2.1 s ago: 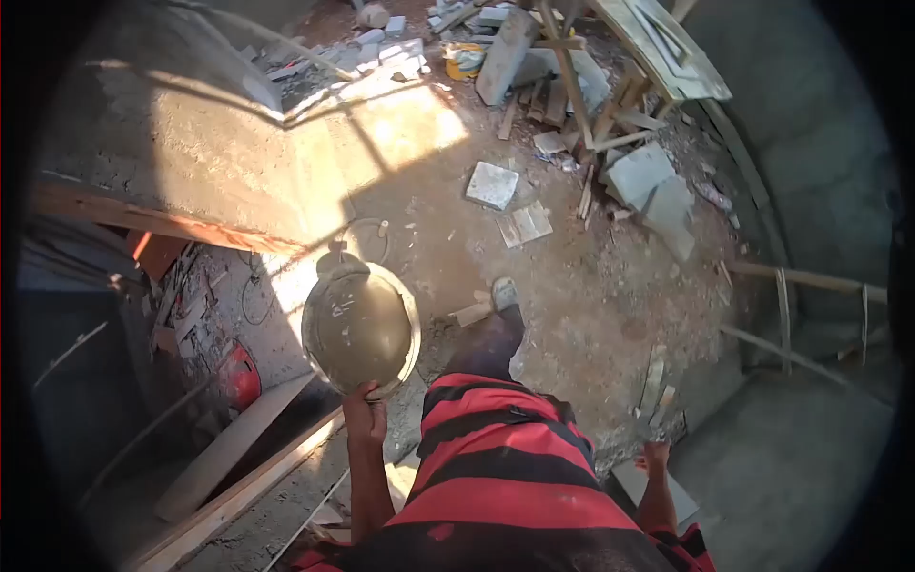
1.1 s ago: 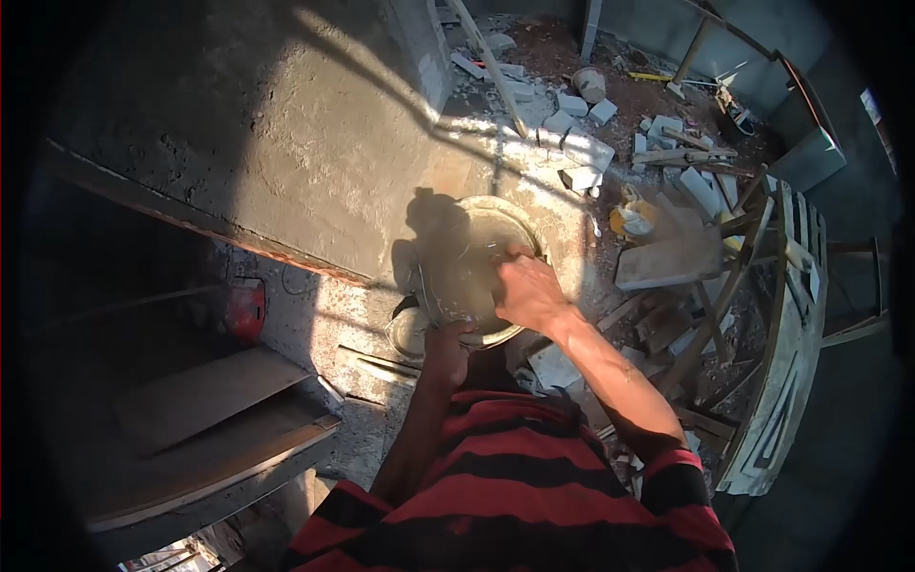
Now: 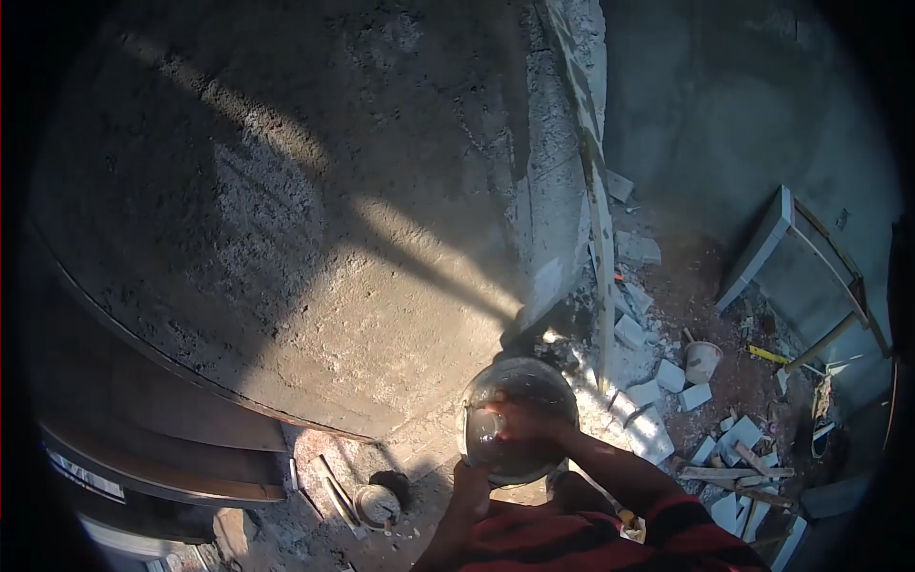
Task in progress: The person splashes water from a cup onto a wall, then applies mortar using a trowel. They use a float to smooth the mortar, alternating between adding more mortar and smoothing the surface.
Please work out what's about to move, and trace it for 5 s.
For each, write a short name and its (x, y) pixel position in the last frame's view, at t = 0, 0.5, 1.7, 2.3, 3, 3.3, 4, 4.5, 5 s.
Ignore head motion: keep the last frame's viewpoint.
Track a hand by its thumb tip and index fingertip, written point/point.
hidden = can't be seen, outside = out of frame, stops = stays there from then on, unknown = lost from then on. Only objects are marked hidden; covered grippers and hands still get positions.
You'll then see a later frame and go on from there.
round bucket of water: (516, 419) (534, 398) (433, 464) (393, 471) (379, 478) (378, 477) (375, 486) (382, 484) (394, 472)
clear plastic cup: (485, 423) (499, 365) (380, 434) (361, 442) (276, 335) (382, 473) (288, 420) (331, 441) (399, 476)
left hand: (496, 464)/(492, 450) (527, 448)/(524, 436) (434, 508)/(433, 499) (399, 514)/(397, 506) (389, 519)/(386, 514) (387, 519)/(383, 506) (386, 525)/(381, 513) (390, 523)/(388, 512) (396, 513)/(394, 505)
right hand: (490, 438)/(486, 408) (496, 378)/(486, 362) (368, 434)/(364, 430) (369, 456)/(358, 431) (261, 331)/(264, 331) (394, 481)/(372, 458) (280, 426)/(278, 417) (317, 428)/(317, 433) (411, 486)/(392, 467)

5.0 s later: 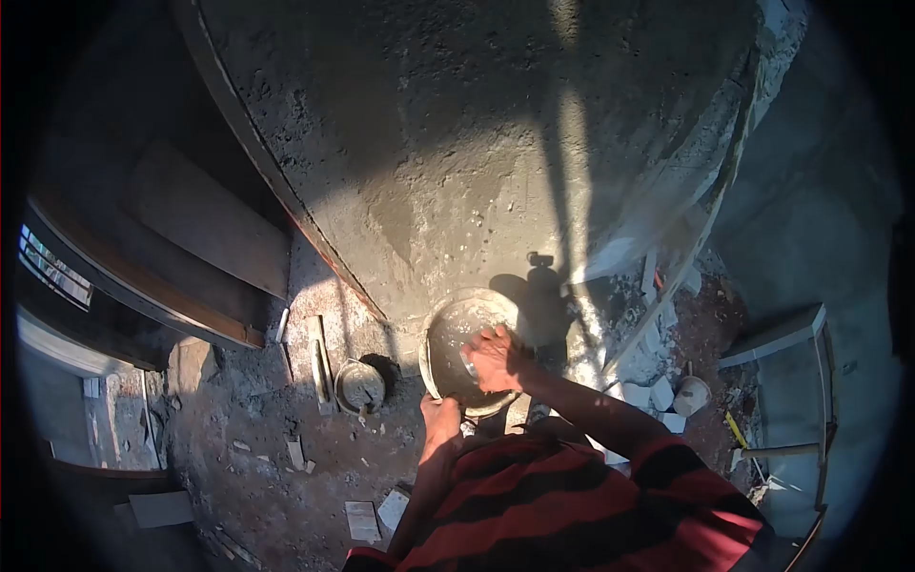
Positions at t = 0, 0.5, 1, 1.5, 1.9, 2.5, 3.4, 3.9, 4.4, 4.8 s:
round bucket of water: (473, 352) (490, 347) (510, 346) (542, 317) (582, 300) (592, 286) (568, 307) (525, 340) (479, 353) (472, 351)
clear plastic cup: (473, 357) (582, 181) (519, 344) (709, 30) (586, 310) (748, 16) hidden (522, 351) outside (480, 357)
left hand: (459, 397)/(452, 388) (465, 394)/(464, 386) (483, 381)/(483, 383) (521, 362)/(529, 373) (561, 337)/(568, 345) (575, 325)/(582, 327) (553, 349)/(563, 356) (506, 386)/(518, 392) (469, 402)/(472, 397) (461, 394)/(458, 385)
right hand: (483, 373)/(468, 346) (576, 181)/(559, 173) (520, 329)/(504, 314) (703, 17)/(691, 17) (593, 326)/(578, 309) (746, 1)/(733, 1) unknown

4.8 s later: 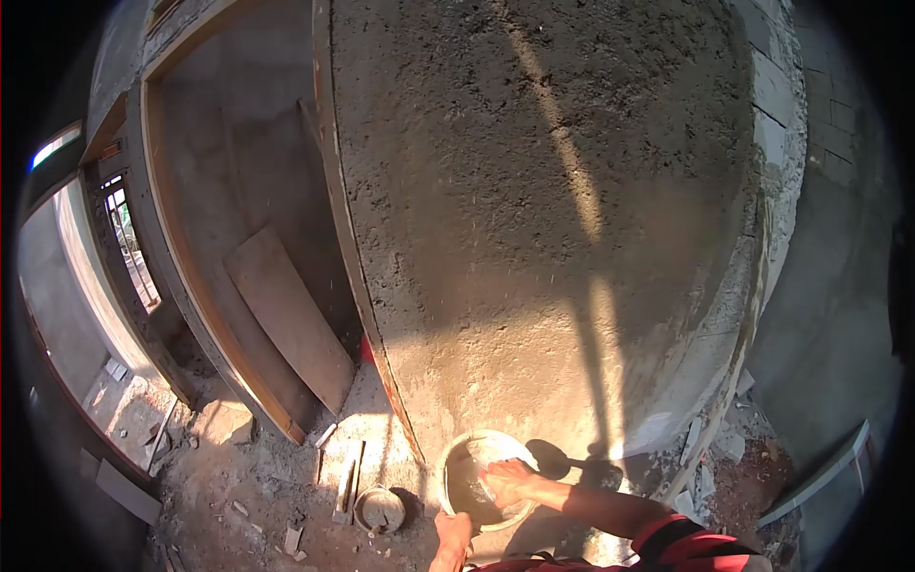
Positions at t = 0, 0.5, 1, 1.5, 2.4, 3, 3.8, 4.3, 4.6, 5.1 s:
round bucket of water: (486, 480) (534, 473) (594, 478) (627, 485) (647, 467) (642, 460) (631, 465) (614, 478) (613, 474) (628, 482)
clear plastic cup: (492, 486) (603, 245) (576, 488) (706, 292) (663, 419) (632, 474) (636, 445) (623, 421) (645, 397) (657, 400)
left hand: (467, 512)/(467, 505) (510, 506)/(511, 503) (563, 504)/(563, 497) (606, 512)/(597, 506) (631, 489)/(628, 482) (627, 483)/(623, 471) (618, 483)/(612, 475) (597, 501)/(595, 494) (596, 499)/(595, 495) (611, 503)/(607, 495)
right hand: (497, 493)/(488, 474) (603, 242)/(586, 245) (573, 494)/(572, 478) (694, 280)/(691, 283) (662, 406)/(653, 411) (631, 481)/(628, 474) (640, 450)/(635, 434) (626, 412)/(615, 415) (640, 410)/(641, 396) (614, 491)/(609, 482)

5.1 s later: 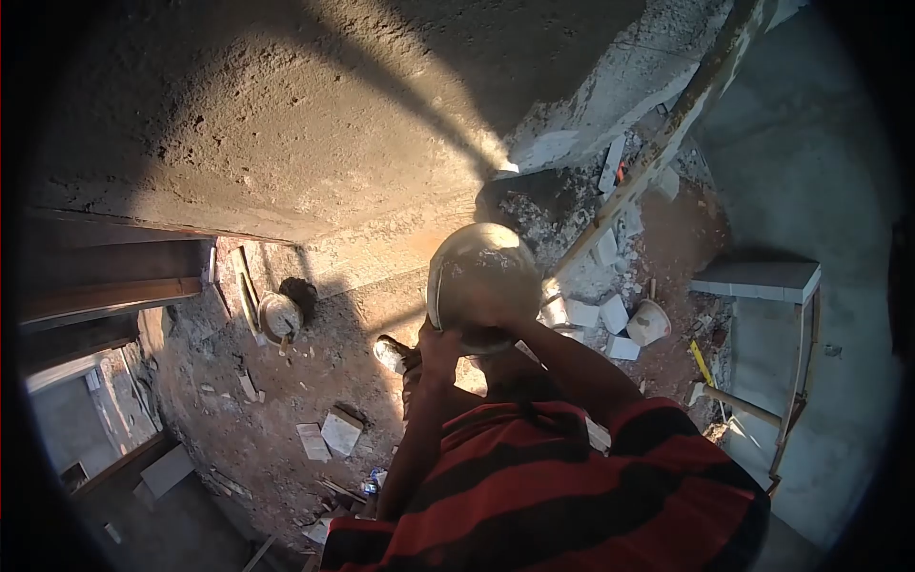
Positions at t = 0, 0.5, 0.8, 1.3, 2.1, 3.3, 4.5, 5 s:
round bucket of water: (483, 286) (475, 281) (473, 281) (423, 307) (324, 327) (282, 362) (275, 356) (288, 344)
clear plastic cup: (520, 152) (547, 155) (477, 262) (380, 265) (341, 324) (157, 307) (202, 248) (293, 350)
left hand: (456, 326)/(453, 306) (455, 324)/(455, 309) (451, 318)/(452, 302) (402, 346)/(404, 339) (316, 370)/(318, 359) (279, 400)/(279, 388) (270, 395)/(270, 385) (272, 381)/(275, 374)
right hand: (459, 306)/(451, 287) (521, 157)/(525, 146) (477, 280)/(471, 268) (371, 265)/(362, 256) (332, 326)/(329, 318) (145, 305)/(152, 297) (195, 255)/(197, 241) (286, 358)/(284, 347)

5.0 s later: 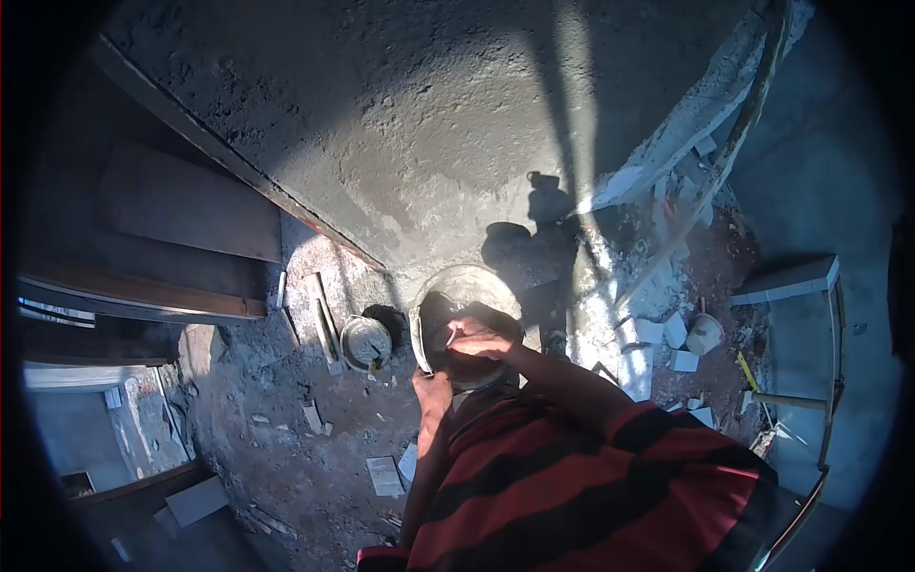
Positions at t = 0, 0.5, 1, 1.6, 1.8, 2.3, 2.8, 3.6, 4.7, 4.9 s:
round bucket of water: (465, 326) (476, 312) (533, 315) (557, 297) (565, 302) (598, 292) (569, 272) (562, 318) (353, 426) (343, 417)
clear plastic cup: (460, 336) (526, 195) (600, 14) hidden hidden (693, 9) (656, 163) (586, 290) (345, 420) (334, 410)
left hand: (443, 365)/(441, 361) (451, 356)/(449, 345) (509, 364)/(503, 350) (538, 338)/(532, 334) (550, 343)/(547, 338) (575, 331)/(566, 331) (550, 322)/(546, 321) (557, 365)/(555, 362) (372, 440)/(368, 438) (358, 427)/(356, 425)
right hand: (454, 344)/(446, 336) (518, 216)/(517, 190) (518, 328)/(513, 319) unknown

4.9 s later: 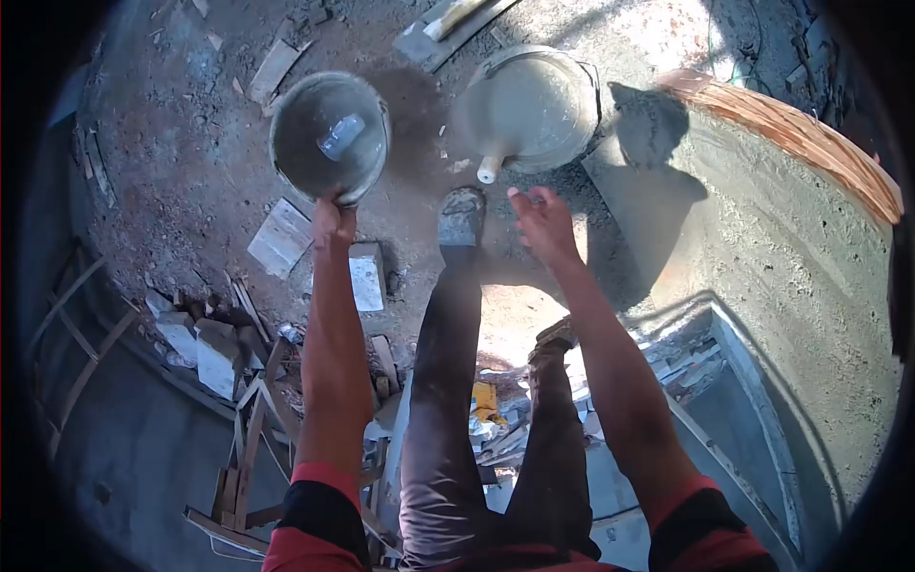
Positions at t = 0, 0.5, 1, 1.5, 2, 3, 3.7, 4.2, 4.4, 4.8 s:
round bucket of water: (330, 139) (349, 149) (349, 149) (349, 149) (349, 149) (349, 149) (349, 149) (349, 149) (349, 149) hidden
clear plastic cup: (340, 136) (365, 130) (365, 130) hidden hidden hidden hidden hidden hidden hidden
round bucket of mortar: (532, 109) (532, 109) (532, 109) (536, 111) (584, 171) (627, 327) stops
wooden-handled trowel: (496, 157) (550, 152) (545, 156) (559, 228) (564, 384) (638, 366) (612, 333) (633, 350) (672, 415) (767, 558)
left hand: (338, 187)/(337, 175) (430, 331)/(423, 314) (490, 134)/(481, 122) (573, 76)/(577, 39) (587, 226)/(578, 216) (643, 330)/(638, 329) (517, 419)/(496, 403) (523, 409)/(505, 395) (520, 441)/(506, 425) (681, 487)/(679, 473)
right hand: (508, 195)/(526, 193) (543, 173)/(557, 165) (560, 182)/(568, 166) (552, 275)/(562, 267) (562, 417)/(562, 414) (632, 377)/(632, 377) (618, 348)/(613, 351) (621, 376)/(616, 378) (662, 436)/(656, 440) outside/(755, 566)

